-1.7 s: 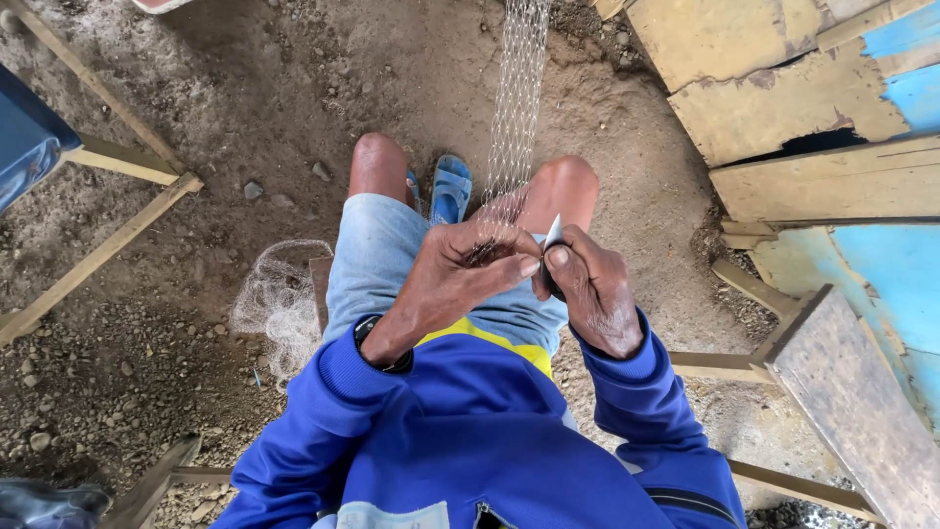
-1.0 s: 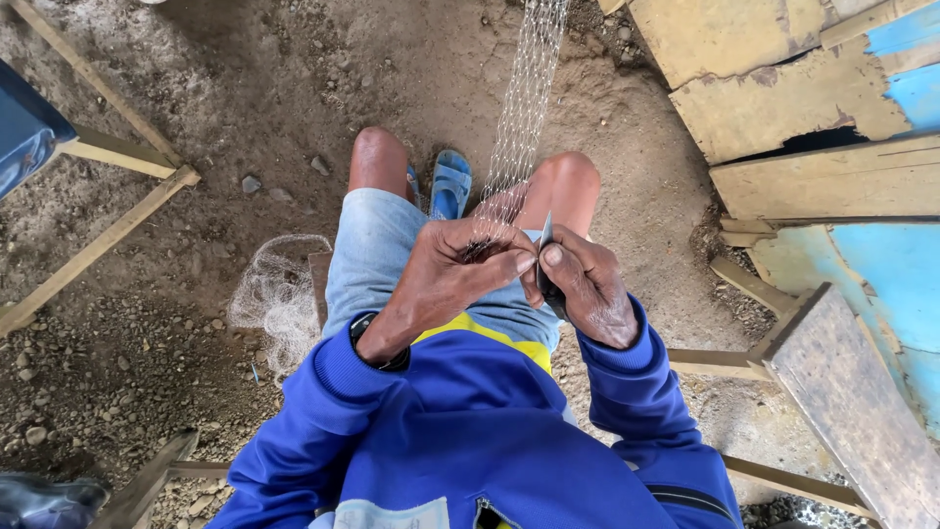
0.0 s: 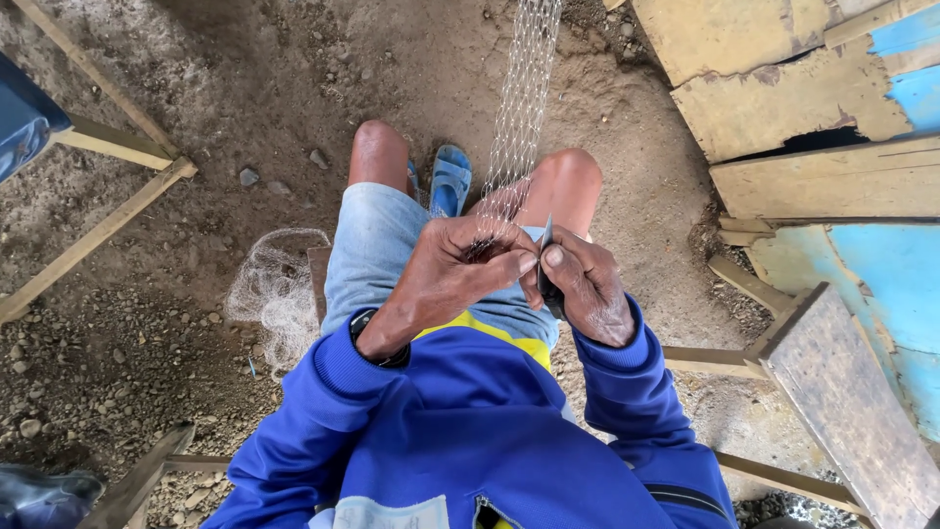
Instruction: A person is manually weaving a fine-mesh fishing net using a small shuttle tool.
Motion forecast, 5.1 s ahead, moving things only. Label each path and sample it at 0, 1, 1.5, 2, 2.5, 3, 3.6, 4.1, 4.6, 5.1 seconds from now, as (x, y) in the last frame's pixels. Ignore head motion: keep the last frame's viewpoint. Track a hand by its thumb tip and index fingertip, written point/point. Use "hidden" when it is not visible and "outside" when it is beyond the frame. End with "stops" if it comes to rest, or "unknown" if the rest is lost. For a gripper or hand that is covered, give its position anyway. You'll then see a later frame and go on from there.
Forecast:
small black-handled knife: (545, 260) (560, 268) (577, 263) (551, 252) (540, 256) (538, 264) (535, 273) (537, 282) (552, 304) (554, 263)
white fine-mesh fishing net: (513, 154) (497, 151) (499, 155) (487, 153) (488, 154) (490, 156) (492, 158) (494, 158) (479, 161) (477, 153)
left hand: (554, 266)/(553, 267) (532, 241)/(530, 238) (521, 268)/(520, 256) (520, 249)/(518, 244) (524, 258)/(524, 259) (536, 266)/(535, 263) (535, 274)/(540, 272) (540, 282)/(543, 283) (516, 254)/(517, 252) (529, 242)/(526, 238)
right hand: (544, 245)/(521, 276) (516, 268)/(527, 254) (530, 254)/(540, 258) (526, 273)/(528, 246) (541, 245)/(517, 275) (540, 250)/(516, 286) (537, 255)/(508, 289) (543, 259)/(510, 299) (531, 197)/(534, 198) (510, 260)/(524, 251)

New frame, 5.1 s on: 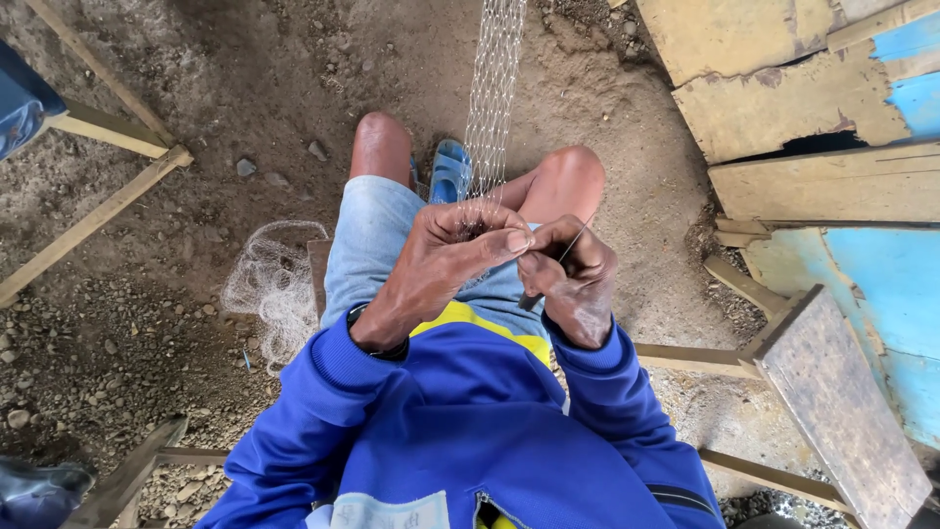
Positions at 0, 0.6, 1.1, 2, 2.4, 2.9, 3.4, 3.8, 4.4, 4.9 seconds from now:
small black-handled knife: (561, 260) (574, 262) (548, 256) (540, 269) (540, 271) (546, 300) (549, 255) (530, 240) (632, 164) (850, 115)
white fine-mesh fishing net: (488, 147) (491, 153) (491, 153) (499, 155) (501, 154) (503, 155) (495, 148) (510, 148) (559, 149) (607, 128)
left hand: (541, 238)/(538, 234) (520, 259)/(522, 250) (517, 255)/(522, 249) (534, 268)/(540, 266) (538, 270)/(544, 267) (530, 266)/(537, 263) (528, 241)/(522, 252) (528, 244)/(533, 246) (661, 64)/(649, 39) (502, 175)/(500, 130)
right hand: (517, 256)/(530, 247) (527, 259)/(537, 260) (532, 271)/(525, 257) (545, 250)/(515, 275) (544, 252)/(515, 276) (555, 263)/(524, 303) (513, 265)/(520, 240) (501, 253)/(503, 223) (648, 113)/(669, 132) outside

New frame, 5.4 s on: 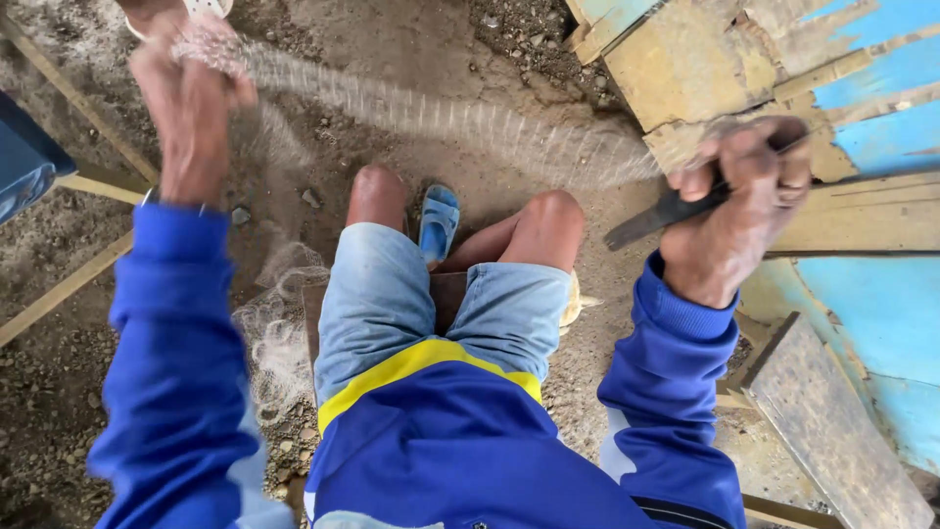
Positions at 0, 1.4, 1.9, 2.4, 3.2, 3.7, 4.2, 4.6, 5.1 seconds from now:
small black-handled knife: (699, 200) (560, 281) (555, 292) (555, 292) (534, 297) (525, 310) (521, 314) stops
white fine-mesh fishing net: (441, 118) (498, 178) (494, 194) (492, 201) (489, 205) (488, 211) (490, 215) (492, 216) (499, 217)
left hand: (228, 78)/(243, 53) (507, 239)/(518, 248) (513, 283)/(511, 279) (512, 292)/(513, 285) (528, 301)/(529, 296) (528, 312)/(532, 308) (522, 316)/(525, 316) stops
right hand: (736, 140)/(749, 150) (524, 275)/(536, 276) (519, 290)/(532, 288) (522, 310)/(529, 290) (534, 285)/(513, 315) (529, 292)/(509, 326) (523, 295)/(500, 330) (523, 299)/(501, 336) (526, 302)/(506, 337)

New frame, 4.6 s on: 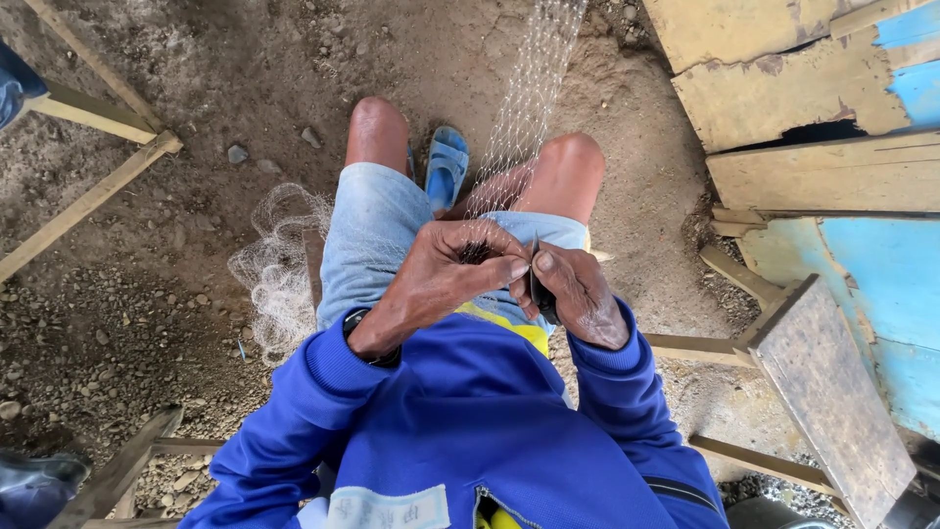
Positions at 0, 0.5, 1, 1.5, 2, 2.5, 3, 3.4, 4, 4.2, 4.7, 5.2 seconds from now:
small black-handled knife: (535, 270) (537, 272) (536, 272) (536, 273) (560, 293) (569, 272) (575, 266) (541, 260) (541, 265) (538, 267) (537, 273) (536, 277)
left hand: (534, 270)/(537, 270) (534, 269)/(535, 271) (539, 271)/(539, 271) (545, 268)/(543, 270) (531, 251)/(529, 250) (532, 251)/(530, 250) (523, 261)/(518, 262) (522, 265)/(518, 269) (523, 272)/(522, 278) (523, 271)/(521, 278) (527, 278)/(533, 282) (528, 274)/(535, 279)
right hand: (538, 249)/(511, 289) (541, 253)/(517, 290) (540, 251)/(514, 288) (538, 253)/(514, 291) (569, 268)/(536, 288) (527, 263)/(536, 264) (531, 267)/(540, 259) (547, 257)/(516, 270) (545, 254)/(512, 277) (539, 266)/(511, 279) (541, 254)/(518, 288) (538, 256)/(516, 294)

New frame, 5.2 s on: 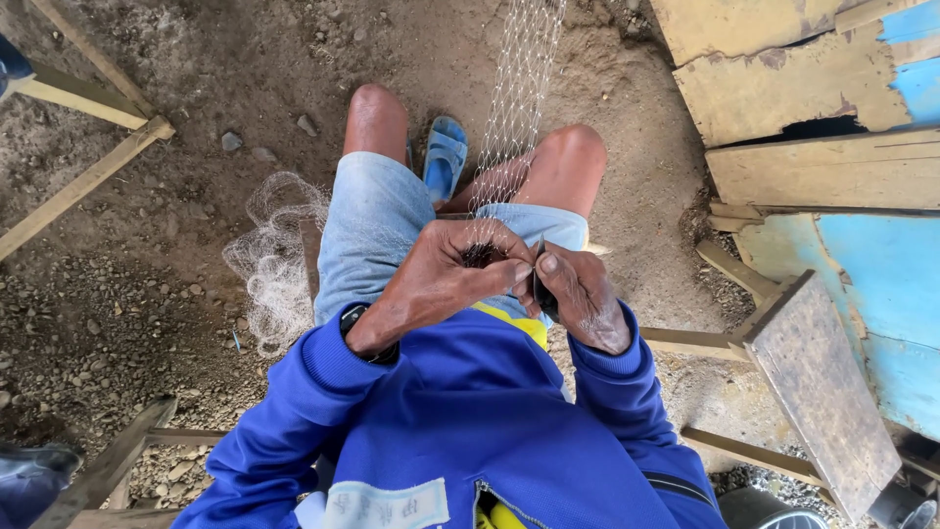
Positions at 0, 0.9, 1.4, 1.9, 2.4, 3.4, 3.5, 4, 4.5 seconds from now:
small black-handled knife: (539, 272) (535, 280) (535, 288) (556, 270) (574, 268) (566, 253) stops
white fine-mesh fishing net: (510, 151) (509, 153) (505, 154) (491, 147) stops
left hand: (533, 269)/(540, 274) (535, 274)/(535, 277) (539, 278)/(537, 283) (532, 247)/(523, 252) (527, 271)/(525, 259) (520, 244)/(521, 252) (519, 243)/(518, 253) (523, 250)/(523, 257) (519, 249)/(515, 261)
right hand: (541, 250)/(518, 289) (542, 256)/(509, 288) (540, 261)/(510, 288) (516, 272)/(525, 253) (532, 261)/(540, 264) (551, 252)/(528, 256) (554, 249)/(526, 255) (551, 245)/(518, 252) (541, 279)/(533, 250)

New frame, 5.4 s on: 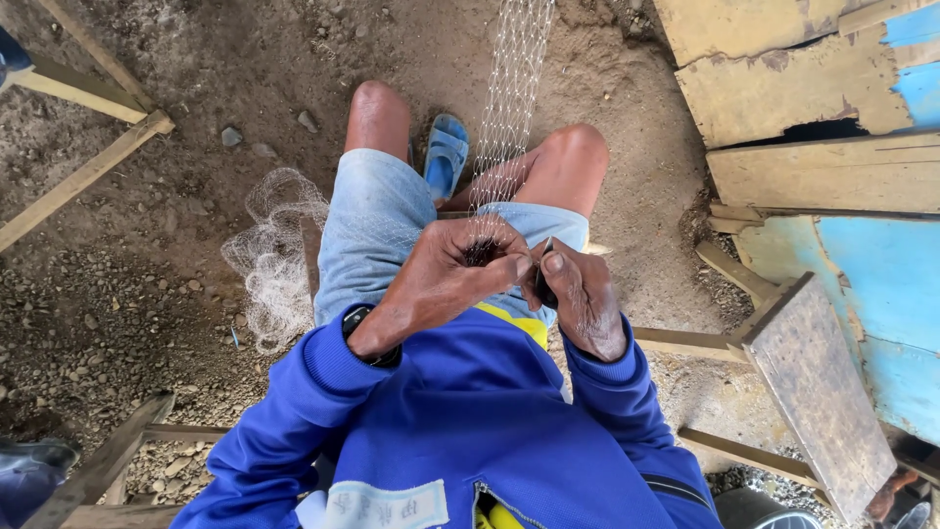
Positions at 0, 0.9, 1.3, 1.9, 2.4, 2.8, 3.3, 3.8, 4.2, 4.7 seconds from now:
small black-handled knife: (543, 267) (551, 245) (560, 246) (549, 251) (548, 266) (545, 273) (553, 303) (558, 261) stops
white fine-mesh fishing net: (504, 147) (483, 120) (504, 135) (512, 137) (514, 141) (514, 143) (502, 143) (484, 138) (477, 139) (487, 137)
left hand: (537, 263)/(534, 275) (513, 183)/(515, 184) (540, 237)/(532, 236) (540, 257)/(539, 262) (544, 260)/(549, 262) (537, 263)/(542, 265) (526, 240)/(524, 246) (518, 236)/(516, 239) (509, 231)/(519, 233) (522, 235)/(530, 230)
right hand: (548, 246)/(516, 279) (502, 267)/(531, 230) (581, 251)/(534, 244) (553, 239)/(523, 262) (555, 243)/(523, 280) (551, 245)/(523, 288) (567, 266)/(526, 311) (519, 264)/(523, 240) (520, 263)/(526, 241) (520, 252)/(531, 244)

